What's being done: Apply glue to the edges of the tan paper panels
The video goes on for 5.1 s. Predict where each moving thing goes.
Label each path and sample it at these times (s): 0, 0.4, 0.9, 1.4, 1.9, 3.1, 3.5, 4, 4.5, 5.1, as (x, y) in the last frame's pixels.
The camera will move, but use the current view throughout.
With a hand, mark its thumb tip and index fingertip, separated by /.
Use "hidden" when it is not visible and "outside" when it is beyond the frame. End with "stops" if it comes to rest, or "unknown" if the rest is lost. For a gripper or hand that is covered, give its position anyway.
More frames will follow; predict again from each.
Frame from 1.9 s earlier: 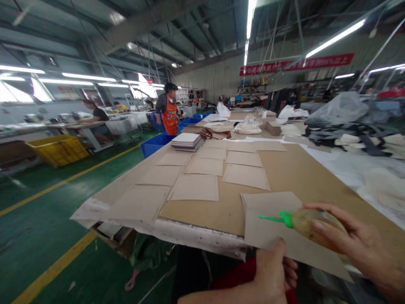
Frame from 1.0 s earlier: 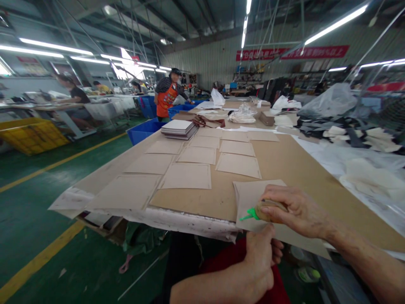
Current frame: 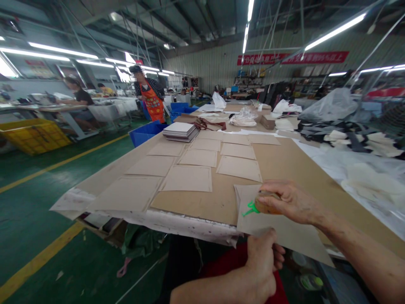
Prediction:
glue bottle with green nozzle: (265, 202) (265, 192) (263, 176) (282, 179) (319, 187) (362, 228) (343, 205) (391, 260) (395, 265) (380, 249)
tan paper panel: (276, 222) (277, 220) (276, 216) (274, 217) (277, 216) stops
right hand: (261, 199)/(267, 206) (262, 186)/(269, 193) (260, 172)/(264, 178) (277, 175)/(285, 179) (313, 182)/(316, 186) (351, 220)/(360, 229) (336, 199)/(342, 205) (383, 253)/(392, 265) (382, 252)/(389, 264) (371, 240)/(371, 245)

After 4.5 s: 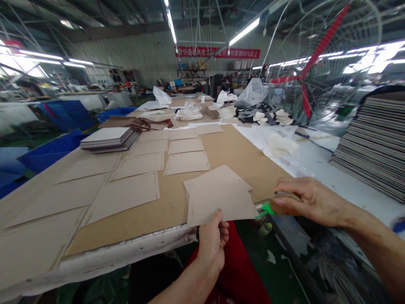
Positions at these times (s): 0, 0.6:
glue bottle with green nozzle: (283, 203) (277, 196)
right hand: (276, 198)/(281, 204) (272, 192)/(274, 195)

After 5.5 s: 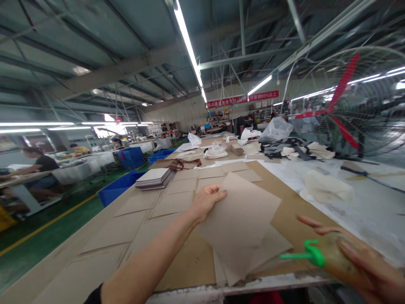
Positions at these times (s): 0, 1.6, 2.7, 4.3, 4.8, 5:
glue bottle with green nozzle: hidden (279, 257) (235, 262) (236, 213) (272, 210) (282, 210)
tan paper panel: (240, 215) (243, 178) stops
tan paper panel: (256, 252) (247, 258) (251, 259) (252, 257) (252, 255) (251, 254)
left hand: (227, 194)/(227, 194) (249, 277)/(265, 285) (256, 275)/(270, 284) (252, 274)/(268, 283) (253, 271)/(268, 284) (254, 270)/(270, 287)

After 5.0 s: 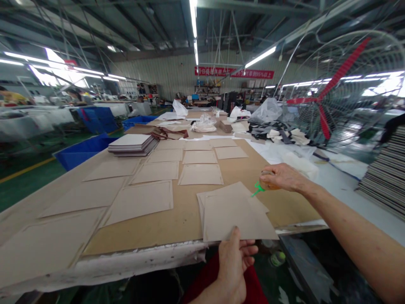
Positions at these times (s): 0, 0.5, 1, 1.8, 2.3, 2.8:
glue bottle with green nozzle: (267, 181) (241, 181) (269, 182) (273, 187) (289, 203) (301, 215)
right hand: (262, 177)/(265, 180) (238, 178)/(241, 182) (264, 179)/(268, 182) (269, 184)/(272, 187) (282, 200)/(282, 203) (299, 214)/(294, 216)

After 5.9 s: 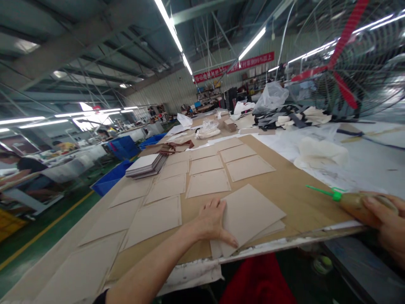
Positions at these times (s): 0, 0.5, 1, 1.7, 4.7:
glue bottle with green nozzle: (362, 205) (357, 207) (356, 206) (357, 206) (278, 231)
tan paper panel: (249, 215) (248, 214) (245, 216) (238, 231) hidden
left hand: (235, 248)/(227, 202) (238, 245)/(229, 198) (232, 235)/(227, 198) (222, 220)/(214, 225) unknown
right hand: (364, 200)/(365, 196) (359, 199)/(360, 196) (358, 198)/(357, 196) (358, 199)/(360, 196) (271, 223)/(256, 212)

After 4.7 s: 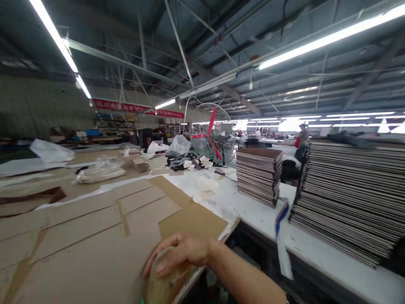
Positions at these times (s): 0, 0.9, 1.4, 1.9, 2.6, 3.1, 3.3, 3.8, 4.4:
glue bottle with green nozzle: (165, 279) (165, 257) (161, 262) outside outside outside outside (91, 303) (118, 274)
tan paper panel: hidden (138, 283) (134, 289) outside outside outside outside outside outside
right hand: (156, 273)/(148, 270) (163, 244)/(159, 241) (159, 247)/(155, 244) unknown

